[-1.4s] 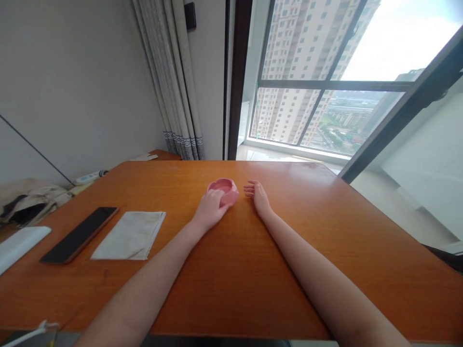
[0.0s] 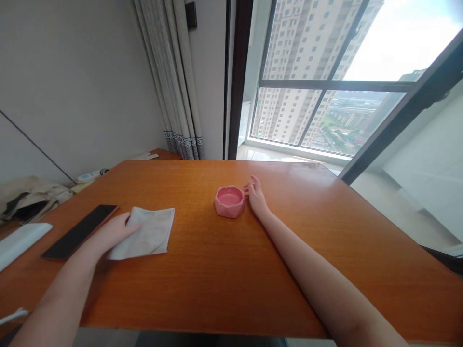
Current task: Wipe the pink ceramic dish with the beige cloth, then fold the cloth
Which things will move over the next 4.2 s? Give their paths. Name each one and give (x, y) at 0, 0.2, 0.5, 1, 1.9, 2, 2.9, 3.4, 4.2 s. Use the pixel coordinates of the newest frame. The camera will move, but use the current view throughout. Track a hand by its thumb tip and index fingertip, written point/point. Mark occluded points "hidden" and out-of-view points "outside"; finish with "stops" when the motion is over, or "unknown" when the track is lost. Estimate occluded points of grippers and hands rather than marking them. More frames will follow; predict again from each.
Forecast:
pink ceramic dish: (229, 201) (229, 201) (228, 200) (227, 198) (219, 192) (219, 191) (215, 186) stops
beige cloth: hidden (192, 226) (229, 197) (230, 198) (224, 198) (223, 198) (224, 198) (222, 200) (223, 202)
right hand: (249, 182)/(249, 175) (220, 209)/(216, 182) (237, 189)/(233, 188) (228, 215)/(226, 211) (220, 209)/(218, 211) (220, 208)/(220, 212) (218, 207)/(217, 212) (218, 208)/(214, 208) (219, 208)/(215, 208)

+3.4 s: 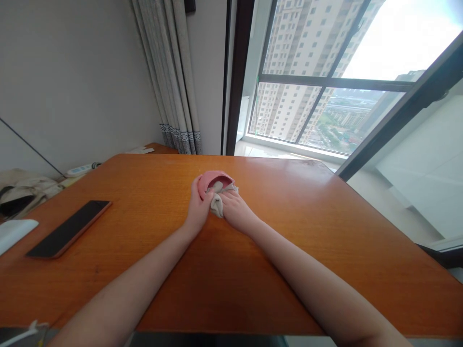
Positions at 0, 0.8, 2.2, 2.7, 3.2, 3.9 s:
left hand: (212, 190)/(204, 176) (219, 191)/(207, 177) (219, 191)/(210, 184) (217, 190)/(212, 183) (216, 192)/(209, 185) (211, 190)/(206, 182)

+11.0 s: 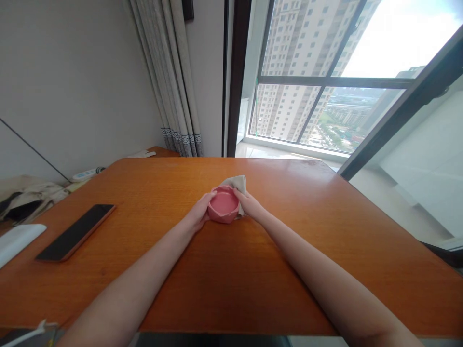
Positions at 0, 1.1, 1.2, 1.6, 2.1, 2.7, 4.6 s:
beige cloth: (237, 187) (238, 184) (238, 189) (238, 184) (237, 183) (234, 184) (230, 210)

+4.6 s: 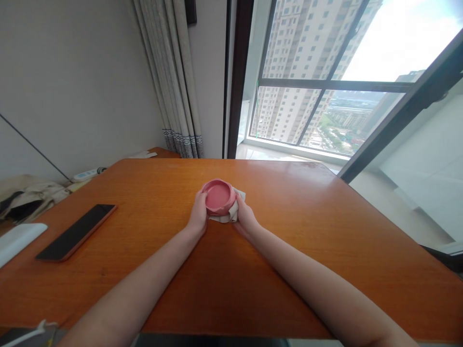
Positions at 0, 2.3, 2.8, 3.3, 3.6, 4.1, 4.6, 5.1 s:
beige cloth: (230, 211) (223, 214) (229, 218) (218, 212) (230, 212) stops
right hand: (236, 193)/(230, 192) (331, 181)/(334, 173) (242, 212)/(234, 202) (246, 224)/(243, 222) (262, 211)/(256, 210) (263, 210)/(267, 196) (259, 206)/(259, 191) (268, 215)/(260, 209)

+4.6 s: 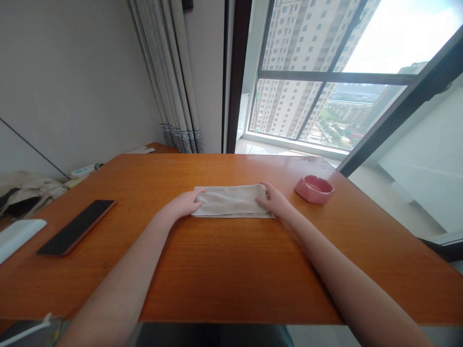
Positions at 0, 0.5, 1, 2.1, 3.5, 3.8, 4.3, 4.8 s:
beige cloth: (231, 201) (232, 204) (237, 203) (236, 202) (217, 200) (229, 196) (232, 203) (233, 206)
left hand: (202, 203)/(206, 191) (198, 204)/(201, 195) (203, 195)/(205, 188) (201, 203)/(200, 183) (186, 190)/(186, 186) (233, 205)/(237, 202) (232, 198)/(234, 192) (228, 202)/(224, 191)
right hand: (259, 200)/(259, 185) (268, 209)/(260, 203) (271, 208)/(263, 202) (246, 203)/(250, 192) (248, 205)/(247, 194) (242, 207)/(244, 194) (250, 198)/(246, 186) (243, 212)/(238, 199)

